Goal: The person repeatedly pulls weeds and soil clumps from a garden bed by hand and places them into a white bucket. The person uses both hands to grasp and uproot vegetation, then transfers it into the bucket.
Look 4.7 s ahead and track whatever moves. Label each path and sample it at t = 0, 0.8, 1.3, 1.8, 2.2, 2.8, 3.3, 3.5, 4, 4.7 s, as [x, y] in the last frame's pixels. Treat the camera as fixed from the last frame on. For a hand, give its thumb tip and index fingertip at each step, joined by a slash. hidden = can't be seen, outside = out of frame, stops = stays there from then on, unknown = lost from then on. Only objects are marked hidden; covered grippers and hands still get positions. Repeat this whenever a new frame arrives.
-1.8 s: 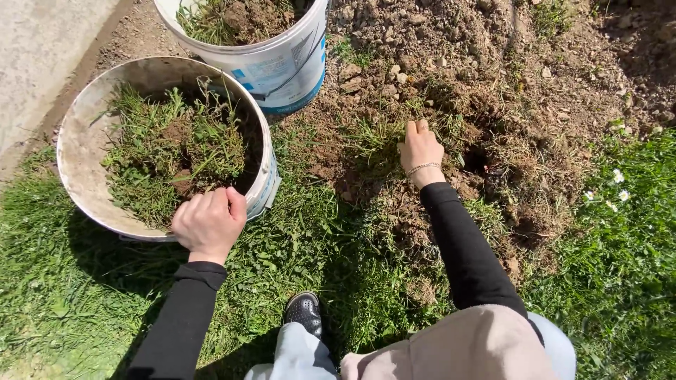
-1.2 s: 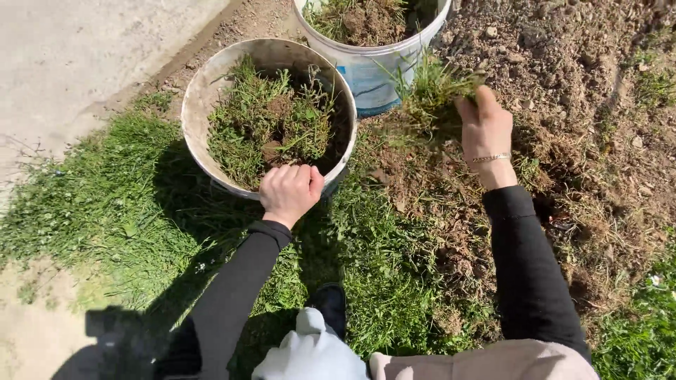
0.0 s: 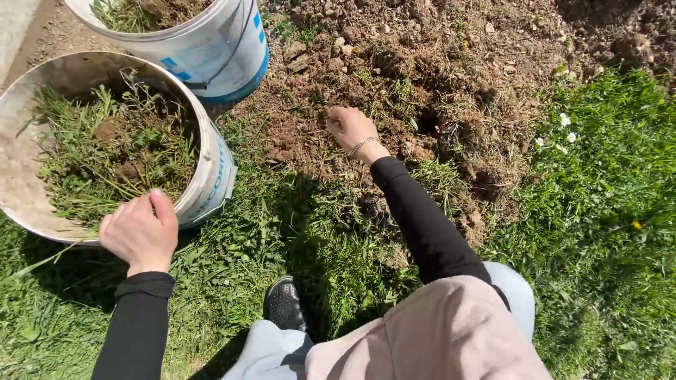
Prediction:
dirty white plastic bucket: [109, 150] [105, 148] [102, 148] [103, 146] [102, 149] [97, 151] [98, 151] [99, 152] [91, 150] [97, 149]
brown soil clod with roots and weeds: [399, 63] [389, 59] [386, 52] [373, 74] [367, 92] [336, 89] [334, 130] [317, 104] [100, 66] [128, 98]
left hand: [150, 188]/[156, 207] [150, 201]/[161, 215] [151, 199]/[161, 210] [150, 198]/[162, 211] [153, 201]/[161, 215] [152, 202]/[157, 211] [156, 203]/[160, 212] [157, 204]/[163, 214] [144, 198]/[155, 211] [144, 201]/[154, 218]
right hand: [327, 123]/[328, 126] [392, 78]/[396, 49] [385, 50]/[393, 41] [371, 73]/[374, 67] [369, 102]/[371, 84] [342, 83]/[349, 78] [345, 124]/[345, 114] [330, 108]/[328, 102] [131, 56]/[142, 52] [234, 73]/[225, 63]

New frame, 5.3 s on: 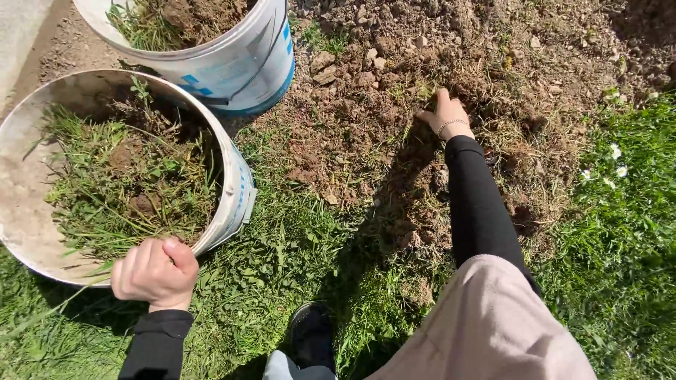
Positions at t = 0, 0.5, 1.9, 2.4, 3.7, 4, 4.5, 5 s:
dirty white plastic bucket: [120, 177] [110, 177] [109, 184] [114, 182] [111, 187] [120, 187] [124, 184] [133, 182]
soil clump with thin yellowish grass: [428, 97] [415, 95] outside [192, 8] [192, 8] [192, 8] hidden hidden
small bright green grass tuft: hidden hidden [433, 127] [433, 127] [369, 85] outside [204, 3] [204, 3]
clump of dry grass and roots: hidden hidden hidden hidden hidden hidden [487, 154] [480, 133]
right hand: [416, 115]/[436, 95] [413, 116]/[428, 94] outside [383, 107]/[397, 90] [378, 91]/[377, 74] outside [389, 128]/[390, 120] [478, 141]/[487, 135]

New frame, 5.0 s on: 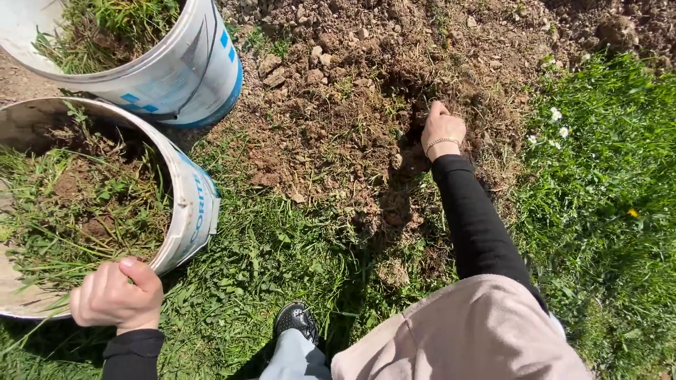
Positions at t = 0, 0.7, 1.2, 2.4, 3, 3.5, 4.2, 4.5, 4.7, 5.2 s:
dirty white plastic bucket: [87, 207] [70, 209] [57, 214] [60, 211] [84, 210] [88, 208] [74, 207] [73, 206] [65, 205] [63, 210]
clump of dry grass and roots: [433, 114] [371, 116] [348, 109] [67, 19] [67, 19] hidden hidden hidden hidden hidden
dark soil clump with green weeds: hidden hidden hidden [425, 143] [427, 143] [421, 142] [369, 131] [368, 123] [359, 105] [363, 103]
left hand: [117, 263]/[132, 279] [123, 265]/[139, 281] [128, 263]/[143, 280] [126, 264]/[141, 275] [119, 264]/[135, 279] [121, 264]/[133, 279] [124, 265]/[142, 280] [124, 264]/[140, 280] [124, 263]/[143, 278] [131, 262]/[145, 276]
right hand: [434, 123]/[442, 115] [387, 95]/[392, 92] [363, 79]/[367, 68] [228, 21]/[238, 17] [424, 141]/[424, 126] [414, 164]/[425, 136] [387, 129]/[382, 111] [355, 145]/[360, 119] [365, 119]/[374, 105] [374, 119]/[365, 105]

